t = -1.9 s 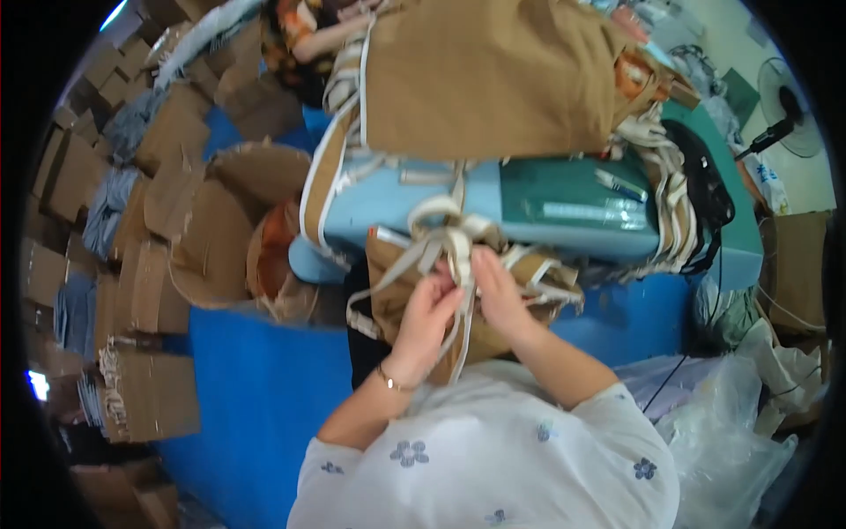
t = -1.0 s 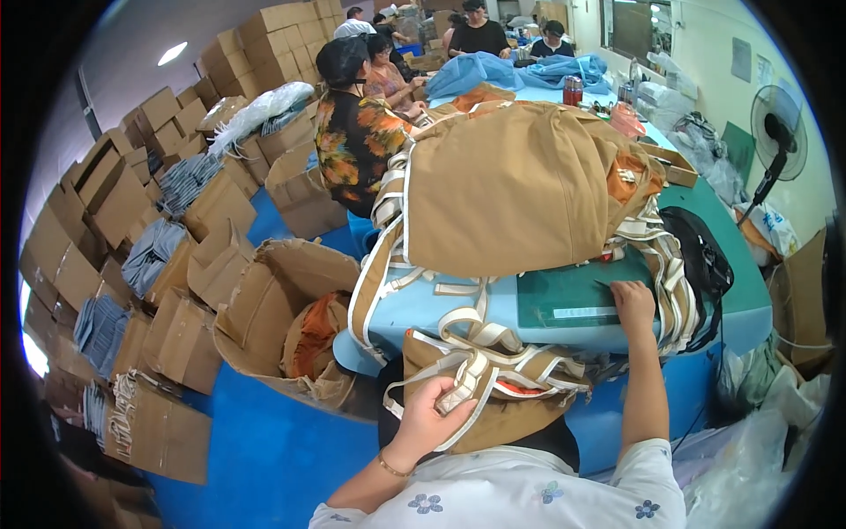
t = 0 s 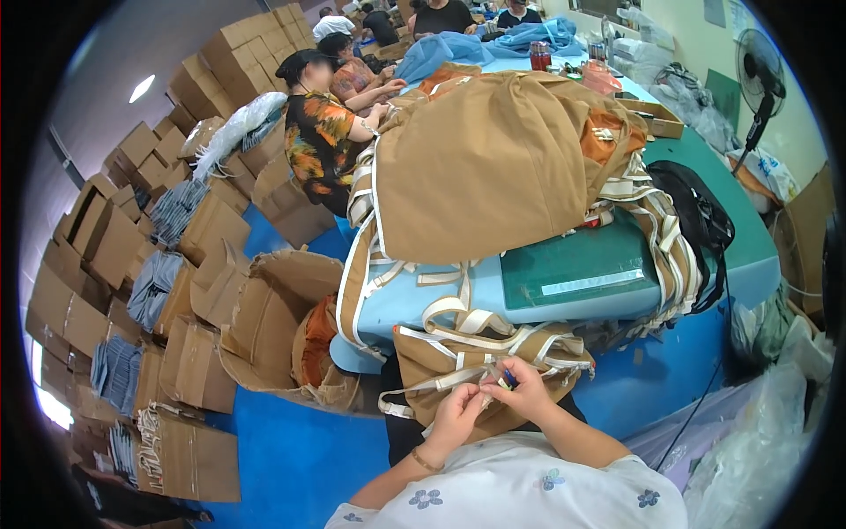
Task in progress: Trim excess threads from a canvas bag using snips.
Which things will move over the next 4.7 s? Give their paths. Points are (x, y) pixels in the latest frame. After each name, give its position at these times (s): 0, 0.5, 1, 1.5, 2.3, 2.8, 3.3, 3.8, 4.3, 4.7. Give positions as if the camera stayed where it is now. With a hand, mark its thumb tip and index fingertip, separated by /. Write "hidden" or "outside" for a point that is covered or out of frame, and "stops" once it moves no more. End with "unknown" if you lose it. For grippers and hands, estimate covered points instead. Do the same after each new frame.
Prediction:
thread snips with blue and green handles: (504, 378) (506, 369) (490, 377) (491, 369) (478, 376) (485, 372) (485, 371) (480, 381) stops
left hand: (481, 395)/(485, 395) (486, 394)/(490, 395) (481, 399)/(482, 394) (445, 370)/(450, 365) (462, 386)/(463, 379) (455, 385)/(458, 377) (455, 383)/(458, 375) (456, 387)/(459, 377) (453, 382)/(457, 374) (462, 388)/(466, 379)
right hand: (484, 389)/(495, 377) (486, 383)/(498, 372) (475, 388)/(486, 368) (493, 384)/(489, 348) (485, 393)/(479, 361) (489, 387)/(488, 360) (488, 388)/(486, 361) (484, 397)/(481, 372) (487, 394)/(485, 371) (490, 393)/(489, 369)

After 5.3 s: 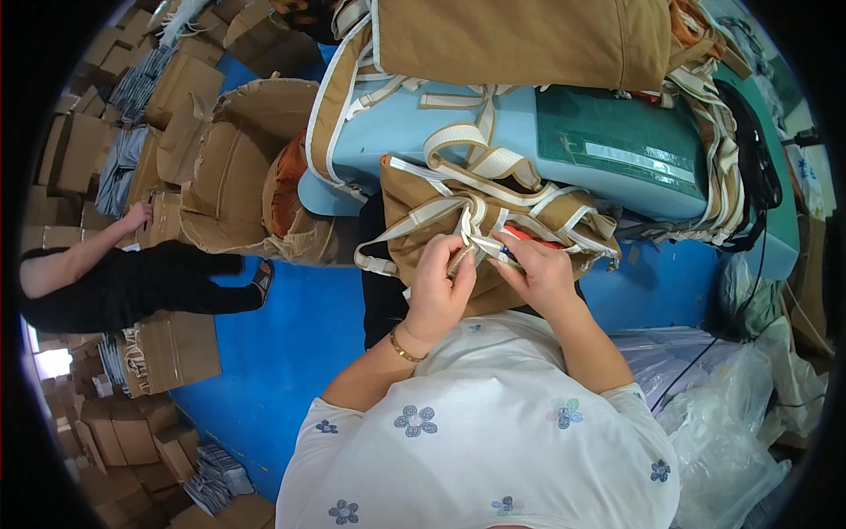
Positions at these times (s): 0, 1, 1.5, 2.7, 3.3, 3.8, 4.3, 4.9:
tan canvas bag with white-trimmed straps: (484, 235) (483, 238) (483, 237) (484, 238) (475, 233) (475, 229) (474, 231) (468, 229)
thread snips with blue and green handles: (498, 250) (528, 213) (518, 230) (500, 258) (503, 256) (514, 232) (508, 237) (506, 242)
left hand: (472, 258)/(466, 244) (471, 265)/(479, 240) (469, 255)/(464, 260) (472, 258)/(470, 237) (469, 247)/(458, 224) (473, 239)/(475, 232) (467, 253)/(458, 247) (467, 268)/(459, 260)
right hand: (494, 266)/(498, 235) (499, 230)/(508, 216) (482, 247)/(501, 231) (497, 274)/(500, 233) (491, 263)/(502, 230) (489, 245)/(503, 223) (478, 253)/(496, 231) (477, 263)/(496, 240)

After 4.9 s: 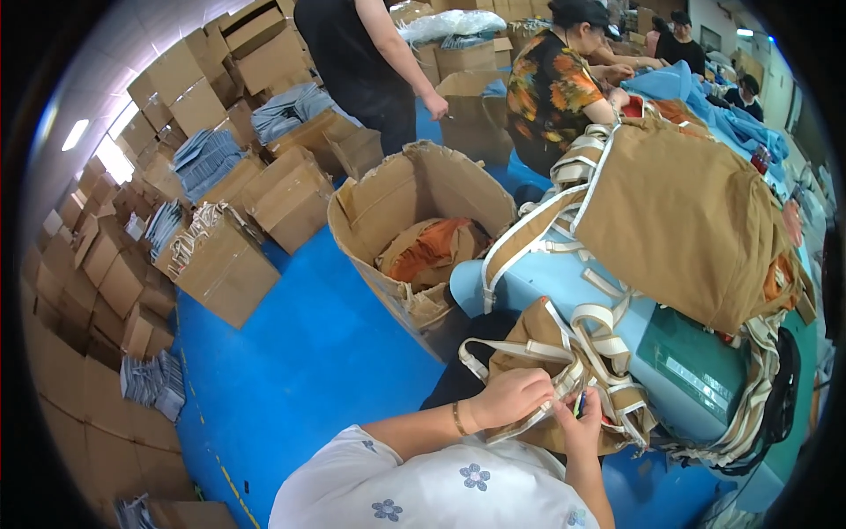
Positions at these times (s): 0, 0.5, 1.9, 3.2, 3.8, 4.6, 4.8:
thread snips with blue and green handles: (580, 401) (575, 401) (570, 390) (574, 392) (581, 373) (594, 394) (592, 396)
left hand: (549, 404)/(547, 396) (537, 405)/(540, 396) (536, 387)/(539, 375) (534, 378)/(530, 378) (538, 377)/(542, 372) (549, 398)/(551, 388) (548, 395)/(549, 386)
right hand: (552, 405)/(574, 396) (552, 402)/(572, 396) (549, 392)/(564, 386) (551, 393)/(567, 387) (563, 376)/(570, 372) (562, 396)/(585, 387) (562, 399)/(587, 385)

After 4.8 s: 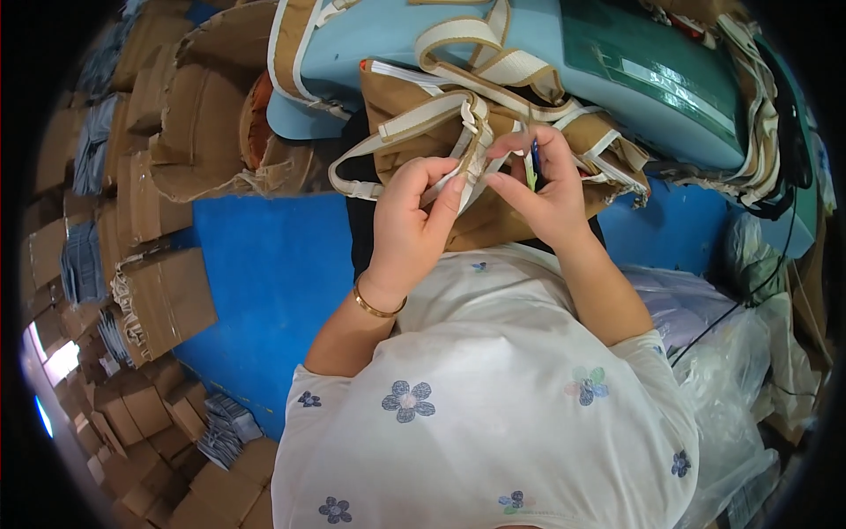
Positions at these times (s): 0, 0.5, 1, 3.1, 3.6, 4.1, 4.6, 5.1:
thread snips with blue and green handles: (531, 155) (502, 182) (509, 180) (509, 177) (528, 189) (516, 147) (538, 148) (530, 167)
left hand: (462, 185)/(456, 171) (457, 181)/(454, 168) (464, 185)/(458, 167) (474, 188)/(472, 172) (467, 194)/(466, 190) (484, 206)/(477, 193) (456, 179)/(455, 166) (466, 187)/(436, 155)
right hand: (486, 179)/(514, 141) (490, 204)/(497, 158) (498, 205)/(507, 159) (500, 198)/(514, 160) (511, 213)/(515, 180) (488, 173)/(503, 153) (502, 164)/(521, 153) (489, 175)/(517, 160)

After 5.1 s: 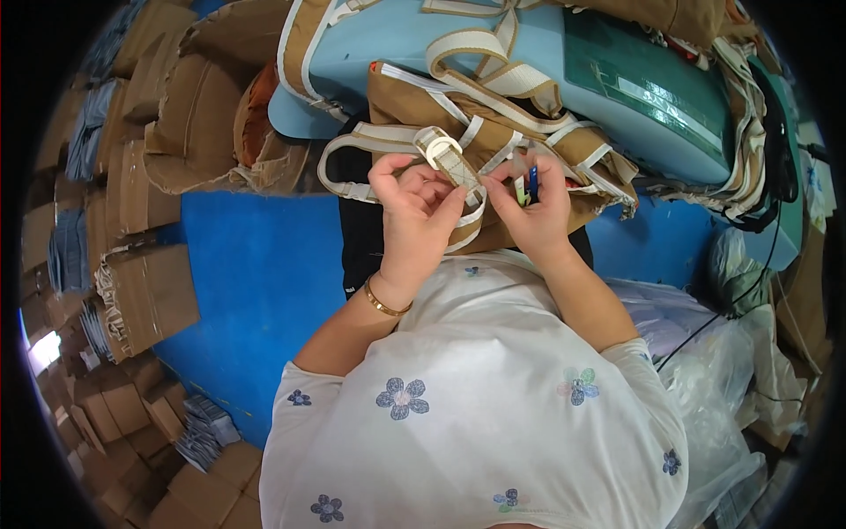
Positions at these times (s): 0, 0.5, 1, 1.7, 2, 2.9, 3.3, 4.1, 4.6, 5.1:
tan canvas bag with white-trimmed straps: (485, 159) (485, 156) (484, 156) (486, 157) (484, 157) (484, 153) (475, 162) (464, 150) (461, 169) (483, 155)
thread snips with blue and green handles: (525, 176) (523, 164) (517, 197) (512, 207) (506, 212) (516, 173) (538, 138) (684, 89) stops
left hand: (463, 192)/(435, 160) (476, 198)/(476, 187) (460, 186)/(463, 183) (468, 197)/(468, 193) (469, 199)/(469, 195) (385, 183)/(388, 170) (439, 231)/(429, 219) (342, 219)/(340, 208) (285, 216)/(282, 204) (368, 157)/(361, 129)
right hand: (485, 182)/(512, 169) (484, 182)/(505, 161) (520, 218)/(519, 180) (518, 230)/(507, 198) (521, 232)/(505, 196) (489, 195)/(502, 178) (516, 154)/(530, 122) (436, 206)/(413, 168) (543, 168)/(536, 155) (629, 121)/(601, 110)

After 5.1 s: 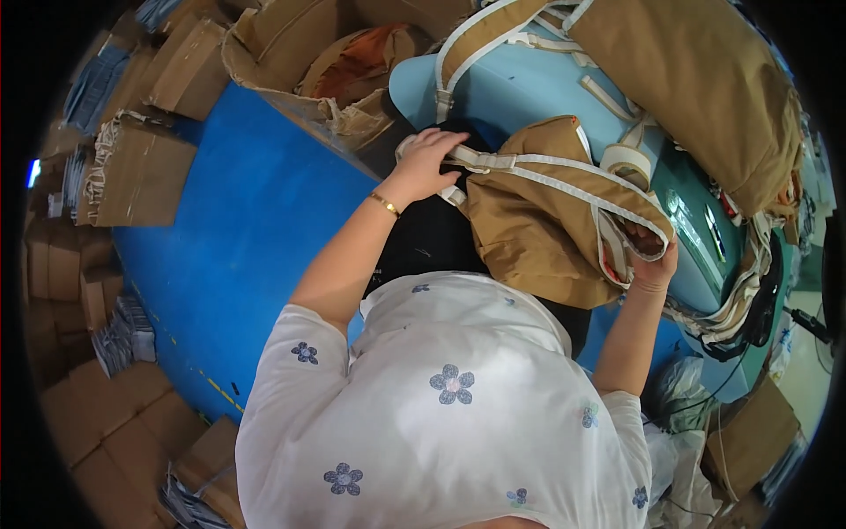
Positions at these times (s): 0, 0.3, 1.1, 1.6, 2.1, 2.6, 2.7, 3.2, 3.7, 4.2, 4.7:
tan canvas bag with white-trimmed straps: (555, 216) (562, 212) (583, 217) (592, 234) (577, 231) (578, 232) (579, 233) (575, 228) (582, 232) (581, 230) (603, 245)
left hand: (451, 163)/(460, 137) (457, 130)/(471, 119) (497, 13)/(515, 6) (588, 78)/(607, 76) (551, 112)/(564, 116) (533, 122)/(533, 136) (527, 113)/(529, 130) (523, 112)/(543, 128) (495, 95)/(520, 108) (524, 117)/(540, 114) (462, 58)/(502, 28)
right hand: (672, 243)/(655, 225) (691, 247)/(682, 232) (660, 231)/(656, 211) (609, 170)/(637, 146) (635, 156)/(604, 163) (655, 148)/(632, 161) (665, 149)/(644, 160) (688, 147)/(659, 145) (677, 149)/(651, 143) (692, 169)/(682, 134) (722, 131)/(726, 105)

